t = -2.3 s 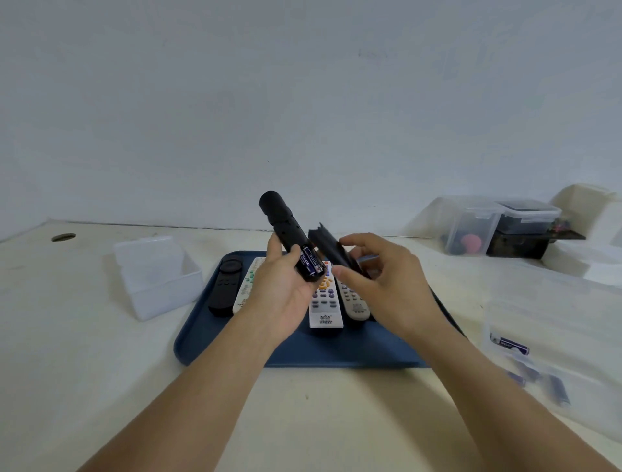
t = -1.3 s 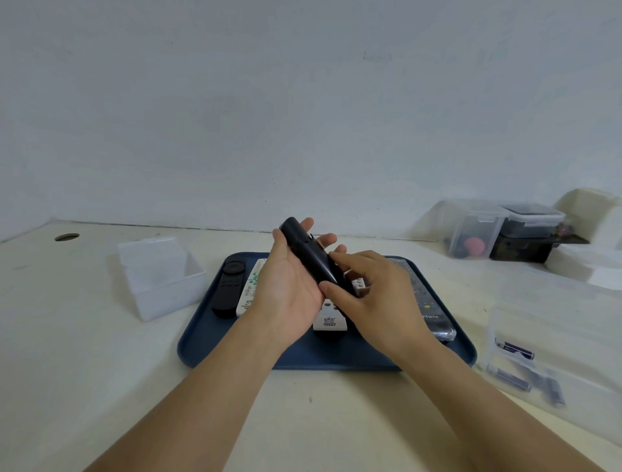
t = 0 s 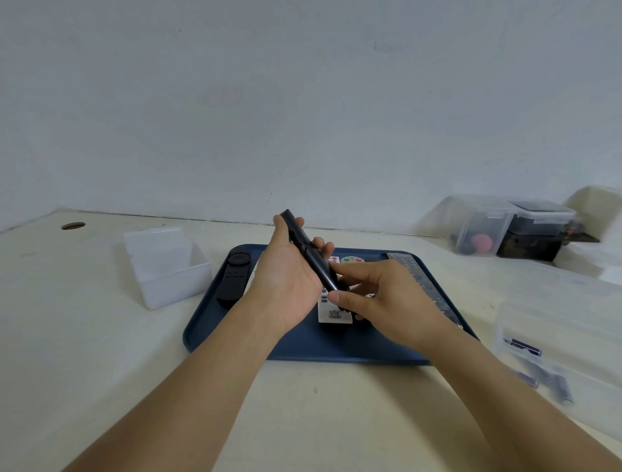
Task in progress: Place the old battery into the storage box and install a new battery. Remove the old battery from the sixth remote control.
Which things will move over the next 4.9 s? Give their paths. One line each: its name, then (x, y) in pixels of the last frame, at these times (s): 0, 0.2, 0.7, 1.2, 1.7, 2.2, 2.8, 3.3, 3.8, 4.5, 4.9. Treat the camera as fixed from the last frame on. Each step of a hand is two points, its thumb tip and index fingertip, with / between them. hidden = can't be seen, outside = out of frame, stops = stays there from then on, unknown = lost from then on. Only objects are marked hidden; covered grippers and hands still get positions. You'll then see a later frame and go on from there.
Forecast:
slim black remote control: (311, 253) (312, 255) (307, 247) (345, 232) (316, 256) (306, 257) (294, 260) (300, 266) stops
black battery cover: (324, 269) (324, 270) (325, 263) (369, 237) (335, 271) (333, 278) hidden hidden hidden hidden hidden
blue and white remote control: (251, 279) (251, 279) (251, 279) (251, 279) (251, 279) (251, 279) (251, 279) (259, 265) (265, 253) (335, 233) (350, 243)
blue battery cover: hidden hidden hidden hidden hidden hidden hidden hidden hidden (328, 260) (346, 272)
left hand: (282, 215)/(310, 222) (285, 216)/(313, 224) (267, 203)/(296, 212) (344, 252)/(340, 227) (298, 210)/(310, 232) (273, 220)/(312, 242) (306, 288)/(287, 271) (294, 268)/(286, 262) (270, 277)/(255, 266) (318, 224)/(349, 229) (333, 240)/(356, 234)
right hand: (330, 294)/(320, 266) (330, 293)/(320, 265) (328, 274)/(314, 233) (367, 250)/(367, 223) (337, 278)/(328, 258) (313, 264)/(310, 262) (360, 237)/(358, 241) (354, 251)/(352, 255) (322, 297)/(323, 274) (330, 267)/(340, 245) (347, 252)/(349, 250)

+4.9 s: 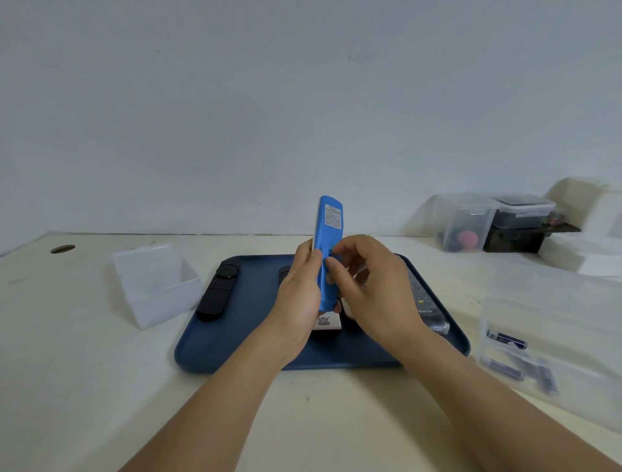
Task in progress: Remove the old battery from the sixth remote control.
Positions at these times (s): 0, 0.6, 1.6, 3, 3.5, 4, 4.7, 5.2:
blue and white remote control: (328, 253) (322, 256) (327, 253) (327, 254) (321, 249) (323, 266) (342, 296) (343, 296)
blue battery cover: (329, 279) (333, 284) (374, 349) stops
dark blue battery: hidden hidden (326, 271) hidden (374, 262) hidden hidden hidden
dark blue battery: hidden hidden (333, 271) hidden (330, 269) (348, 258) (341, 260) hidden
left hand: (317, 249)/(339, 241) (317, 252)/(335, 250) (315, 248)/(345, 246) (329, 259)/(346, 254) (324, 255)/(333, 241) (359, 282)/(342, 248) (337, 253)/(362, 272) (336, 252)/(356, 259)
right hand: (331, 259)/(333, 257) (333, 256)/(344, 262) (331, 279)/(340, 261) (332, 270)/(331, 264) (370, 251)/(360, 243) (352, 240)/(353, 268) (380, 221)/(367, 249) (357, 240)/(349, 262)

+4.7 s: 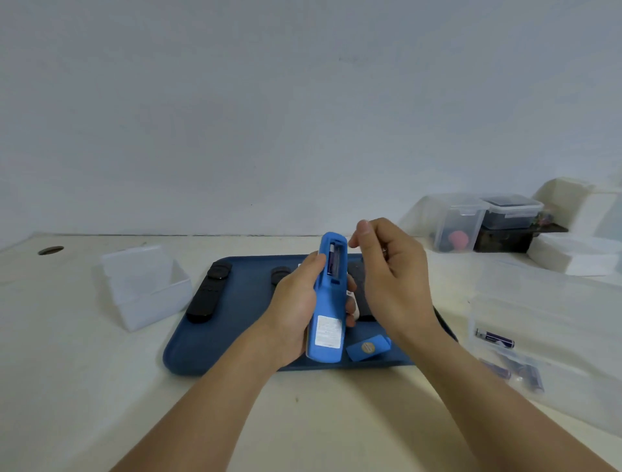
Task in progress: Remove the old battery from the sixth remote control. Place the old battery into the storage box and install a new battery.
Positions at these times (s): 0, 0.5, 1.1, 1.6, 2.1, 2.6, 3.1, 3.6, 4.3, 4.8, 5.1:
blue and white remote control: (329, 297) (331, 296) (330, 303) (334, 302) (326, 300) (267, 275) (87, 295) (138, 296) (453, 326) (466, 343) (465, 340)
dark blue battery: hidden hidden hidden hidden hidden (342, 282) (164, 265) hidden hidden hidden hidden
dark blue battery: (331, 261) hidden hidden hidden hidden (349, 286) (169, 266) hidden hidden hidden hidden
large clear plastic box: (546, 348) (546, 348) (546, 348) (546, 348) (546, 348) (546, 348) (546, 348) (546, 348) (546, 348) (536, 322) (525, 318)
left hand: (327, 253)/(352, 273) (326, 252)/(346, 260) (329, 252)/(348, 257) (333, 258)/(350, 266) (321, 254)/(334, 269) (269, 233)/(273, 251) (92, 255)/(100, 260) (152, 254)/(158, 257) (497, 316)/(472, 303) (506, 332)/(481, 310) (505, 330)/(476, 308)
right hand: (369, 221)/(356, 249) (347, 240)/(339, 263) (342, 237)/(339, 260) (346, 241)/(342, 237) (345, 255)/(338, 246) (324, 261)/(318, 256) (156, 254)/(142, 261) (207, 254)/(216, 266) (536, 361)/(554, 359) (498, 336)/(533, 338) (506, 338)/(518, 336)

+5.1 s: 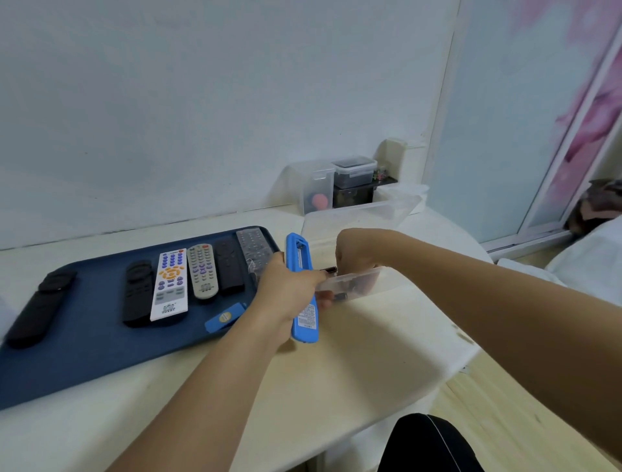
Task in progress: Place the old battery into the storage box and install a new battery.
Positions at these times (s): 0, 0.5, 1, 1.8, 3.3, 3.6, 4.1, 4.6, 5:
blue and white remote control: (302, 288) (304, 284) (187, 267) (167, 292) (147, 291) (150, 292) (152, 292) (153, 290) (162, 289)
dark blue battery: hidden (326, 245) (238, 254) (169, 245) (138, 253) hidden hidden hidden (151, 248)
dark blue battery: hidden (336, 243) (247, 254) (187, 229) hidden (183, 226) (147, 237) (143, 249) (160, 246)
left hand: (328, 272)/(311, 259) (328, 269)/(309, 257) (174, 218)/(213, 240) (166, 248)/(182, 260) (139, 239)/(160, 259) (141, 239)/(162, 257) (133, 235)/(162, 253) (136, 236)/(157, 262) (161, 249)/(174, 253)
right hand: (342, 277)/(352, 273) (340, 244)/(327, 251) (232, 234)/(231, 241) (165, 223)/(175, 239) (188, 234)/(174, 245) (174, 224)/(167, 234) (147, 234)/(153, 232) (142, 263)/(143, 267) (159, 255)/(167, 241)

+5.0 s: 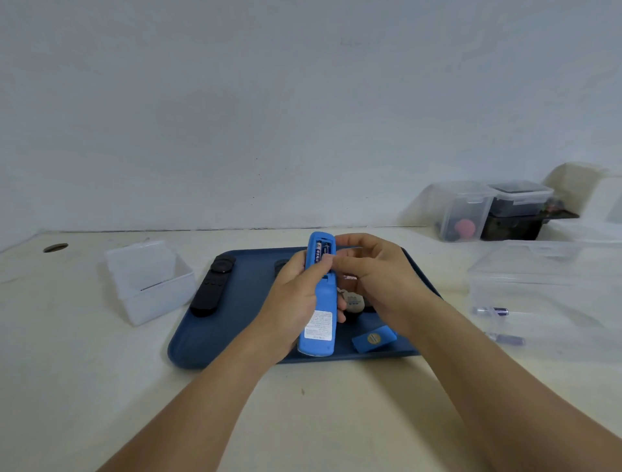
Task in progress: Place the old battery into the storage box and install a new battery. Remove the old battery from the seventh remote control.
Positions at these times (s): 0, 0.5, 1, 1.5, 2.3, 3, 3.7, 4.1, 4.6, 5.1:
blue and white remote control: (321, 294) (317, 291) (319, 293) (314, 284) (330, 294) (249, 265) (263, 280) stops
blue battery cover: (374, 339) (371, 340) (352, 262) (339, 265) (339, 257) hidden hidden hidden hidden hidden
slim black remote control: (212, 286) (212, 286) (212, 286) (212, 286) (212, 286) (212, 286) (212, 286) (218, 264) (265, 240) (310, 261)
left hand: (329, 254)/(335, 260) (319, 260)/(329, 253) (321, 249)/(338, 265) (317, 239)/(326, 257) (360, 273)/(352, 249) (247, 262)/(221, 232) (224, 293)/(216, 275) (218, 293)/(215, 270) (286, 238)/(284, 235) (316, 260)/(319, 250)
right hand: (325, 259)/(330, 246) (374, 342)/(372, 327) (349, 260)/(339, 254) (337, 255)/(345, 277) (335, 244)/(344, 275) (272, 275)/(275, 267) (251, 313)/(255, 305) (274, 297)/(273, 297) (320, 222)/(314, 228) (333, 232)/(328, 241)

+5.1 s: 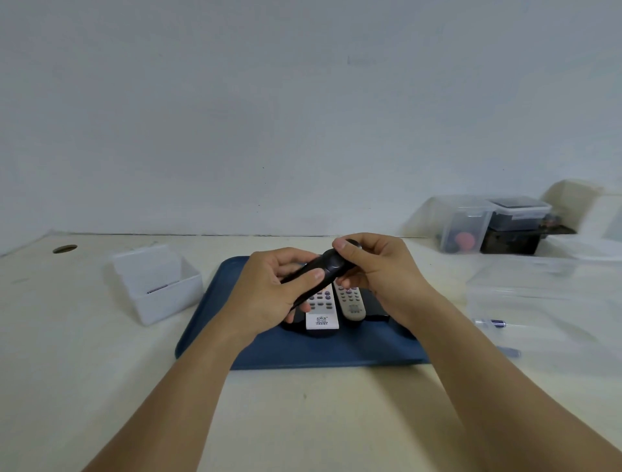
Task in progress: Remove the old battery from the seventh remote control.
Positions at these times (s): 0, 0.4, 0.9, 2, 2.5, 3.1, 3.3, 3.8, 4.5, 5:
slim black remote control: (319, 272) (283, 254) (325, 275) (339, 270) (332, 286) (331, 282) (339, 284) (344, 297) (339, 290) (331, 287)
black battery cover: hidden (293, 280) (332, 253) (341, 253) (343, 254) (384, 332) (372, 343) stops
dark blue battery: hidden hidden hidden hidden hidden (315, 243) (326, 244) hidden hidden (363, 270)
left hand: (320, 269)/(323, 259) (286, 243)/(286, 238) (308, 253)/(334, 266) (326, 264)/(341, 261) (324, 261)/(332, 274) (315, 261)/(324, 266) (323, 256)/(338, 265) (341, 265)/(343, 279) (333, 270)/(336, 280) (314, 254)/(333, 270)
right hand: (337, 242)/(332, 250) (300, 283)/(310, 296) (312, 272)/(329, 234) (339, 243)/(337, 227) (342, 234)/(342, 225) (392, 304)/(398, 299) (347, 265)/(360, 253) (343, 246)/(339, 249) (336, 240)/(334, 238) (356, 257)/(353, 240)

